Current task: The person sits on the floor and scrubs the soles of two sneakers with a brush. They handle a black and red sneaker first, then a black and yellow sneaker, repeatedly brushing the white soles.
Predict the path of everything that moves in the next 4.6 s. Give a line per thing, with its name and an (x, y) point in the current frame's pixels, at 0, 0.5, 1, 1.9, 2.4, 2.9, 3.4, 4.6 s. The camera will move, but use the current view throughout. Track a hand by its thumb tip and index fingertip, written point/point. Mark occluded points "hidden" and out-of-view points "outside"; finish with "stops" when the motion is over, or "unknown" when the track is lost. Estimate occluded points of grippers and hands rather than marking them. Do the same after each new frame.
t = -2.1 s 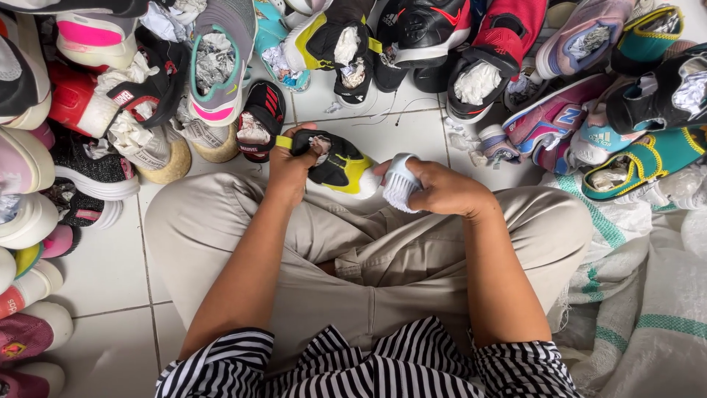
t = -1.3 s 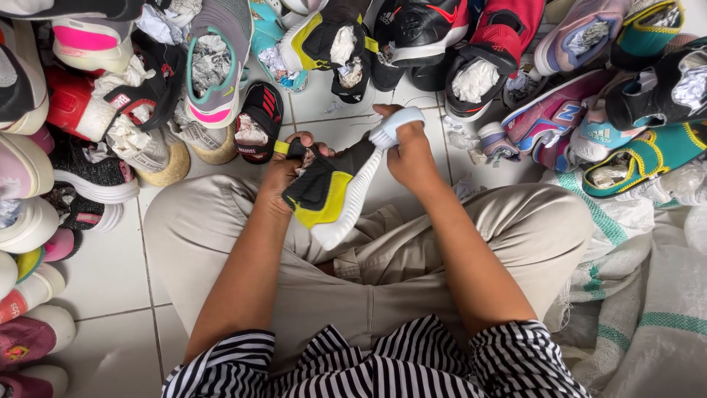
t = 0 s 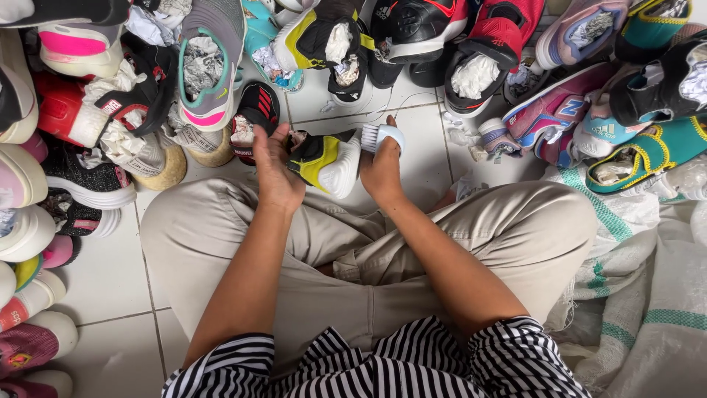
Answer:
black and yellow sneaker: (326, 161) (339, 152) (306, 142) (303, 152) (321, 142) (306, 153) (317, 154) (324, 140)
light blue scrub brush: (381, 138) (383, 133) (340, 156) (341, 141) (317, 167) (341, 140) (358, 127) (367, 130)
left hand: (255, 134)/(285, 128) (355, 162)/(318, 123) (282, 131)/(285, 125) (280, 138)/(289, 143) (284, 142)/(287, 146) (283, 141)/(290, 144) (285, 142)/(289, 144) (303, 142)/(286, 119)
right hand: (370, 152)/(383, 132) (357, 153)/(380, 144) (334, 166)/(327, 126) (334, 151)/(319, 128) (293, 172)/(283, 155) (331, 139)/(328, 124) (344, 136)/(346, 126) (360, 142)/(363, 102)

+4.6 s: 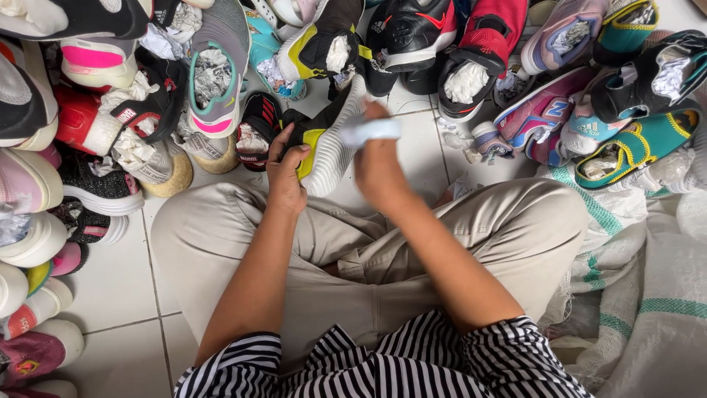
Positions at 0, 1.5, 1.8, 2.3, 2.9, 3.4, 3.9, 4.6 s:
black and yellow sneaker: (328, 144) (330, 148) (336, 147) (330, 152) (338, 157) (341, 162) stops
light blue scrub brush: (370, 132) (402, 94) (384, 160) (392, 148) (356, 176) (347, 185) (366, 160) (383, 127)
left hand: (308, 145)/(292, 124) (299, 150)/(296, 125) (299, 151)/(302, 129) (291, 160)/(297, 145) (314, 159)/(321, 165) (316, 162)/(318, 165) (314, 155)/(322, 162) (310, 156)/(317, 162)
right hand: (363, 143)/(366, 105) (390, 102)/(387, 65) (373, 163)/(359, 146) (378, 149)/(368, 130) (344, 188)/(336, 157) (334, 191)/(326, 167) (356, 179)/(361, 168) (381, 145)/(379, 138)

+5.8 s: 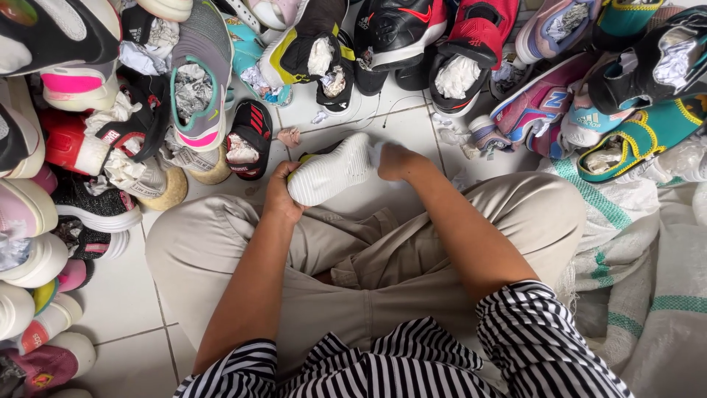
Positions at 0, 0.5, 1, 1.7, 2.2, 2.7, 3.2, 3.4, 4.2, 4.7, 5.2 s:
black and yellow sneaker: (330, 170) (324, 166) (322, 167) (309, 173) (320, 167) (324, 166) (323, 164) (335, 155) (314, 170) stops
light blue scrub brush: (378, 153) (376, 140) (374, 135) (339, 151) (363, 126) (376, 120) (377, 120) (319, 167) (352, 140) (346, 153) (338, 168)
left hand: (302, 163)/(305, 167) (288, 146)/(302, 159) (291, 155)/(302, 163) stops
right hand: (388, 166)/(387, 165) (379, 160)/(378, 147) (369, 155)/(370, 140) (333, 158)/(329, 148) (365, 145)/(364, 130) (376, 144)/(372, 130) (378, 142)/(373, 129) (313, 177)/(300, 165) (349, 161)/(344, 139) (345, 168)/(340, 148) (335, 185)/(329, 169)

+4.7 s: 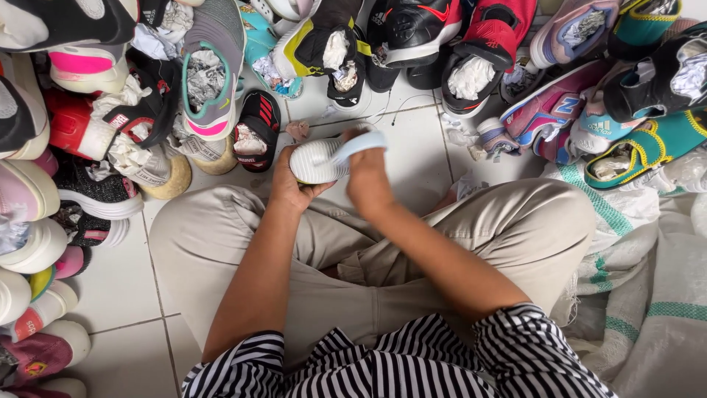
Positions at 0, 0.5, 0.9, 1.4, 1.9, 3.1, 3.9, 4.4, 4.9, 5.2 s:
black and yellow sneaker: (320, 160) (324, 160) (327, 161) (326, 161) (328, 163) (329, 160) (334, 163) (334, 163) (334, 163) (343, 160)
light blue scrub brush: (358, 146) (349, 161) (374, 135) (367, 134) (370, 132) (372, 125) (376, 128) (377, 128) (376, 129) (395, 116)
left hand: (301, 141)/(311, 151) (299, 144)/(310, 154) (301, 143)/(310, 152) (303, 142)/(313, 150) (304, 144)/(314, 152) (306, 144)/(315, 150) (314, 146)/(317, 152) stops
right hand: (356, 161)/(353, 140) (345, 177)/(341, 161) (372, 154)/(372, 141) (364, 150)/(360, 133) (370, 151)/(363, 134) (375, 146)/(372, 132) (377, 151)/(376, 133) (379, 151)/(375, 135) (377, 150)/(375, 134) (394, 138)/(392, 122)

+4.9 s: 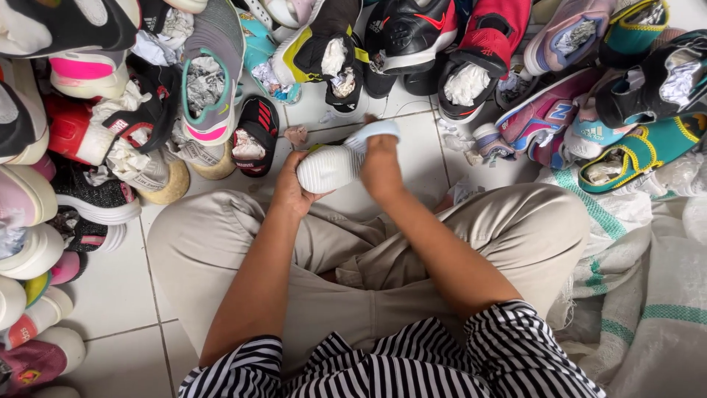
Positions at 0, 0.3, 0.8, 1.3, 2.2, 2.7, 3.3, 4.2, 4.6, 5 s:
black and yellow sneaker: (330, 167) (339, 165) (337, 163) (335, 165) (337, 167) (343, 175) (313, 166) (170, 224) (53, 377) (90, 347)
light blue scrub brush: (371, 134) (390, 121) (387, 121) (380, 120) (408, 118) (411, 115) (394, 148) (412, 110) stops
left hand: (309, 151)/(315, 155) (308, 153)/(314, 157) (306, 152)/(315, 157) (307, 151)/(316, 157) (305, 161)/(301, 165) (311, 171)/(306, 157) (317, 171)/(292, 148) (269, 230)/(162, 208) (155, 347)/(62, 382) (172, 344)/(105, 361)
right hand: (372, 154)/(370, 138) (389, 143)/(388, 127) (387, 144)/(385, 130) (379, 145)/(378, 129) (397, 135)/(403, 115) (408, 135)/(410, 126) (387, 153)/(402, 148) (274, 176)/(271, 136) (121, 327)/(101, 309) (151, 342)/(145, 331)

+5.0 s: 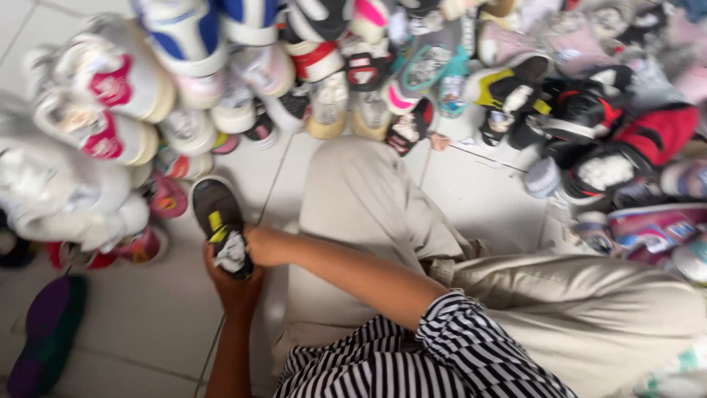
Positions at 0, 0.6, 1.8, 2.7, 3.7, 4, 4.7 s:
black and yellow sneaker: (222, 224) (313, 228) stops
light blue scrub brush: (541, 178) (541, 178) (541, 178) (508, 203) (524, 186) (472, 203) (499, 190)
black and yellow sneaker: (509, 85) (509, 85) (482, 196) (459, 194) (458, 192) (456, 182) (434, 195)
left hand: (261, 264)/(212, 244) (286, 242)/(257, 219) (491, 205)/(462, 168) (473, 190)/(446, 176) (461, 174)/(449, 179) (448, 177)/(448, 184) (436, 170)/(442, 186)
right hand: (247, 252)/(245, 241) (479, 138)/(485, 120) (581, 178)/(577, 168) (483, 218)/(493, 201) (506, 201)/(509, 181) (454, 201)/(448, 188) (480, 191)/(478, 176)

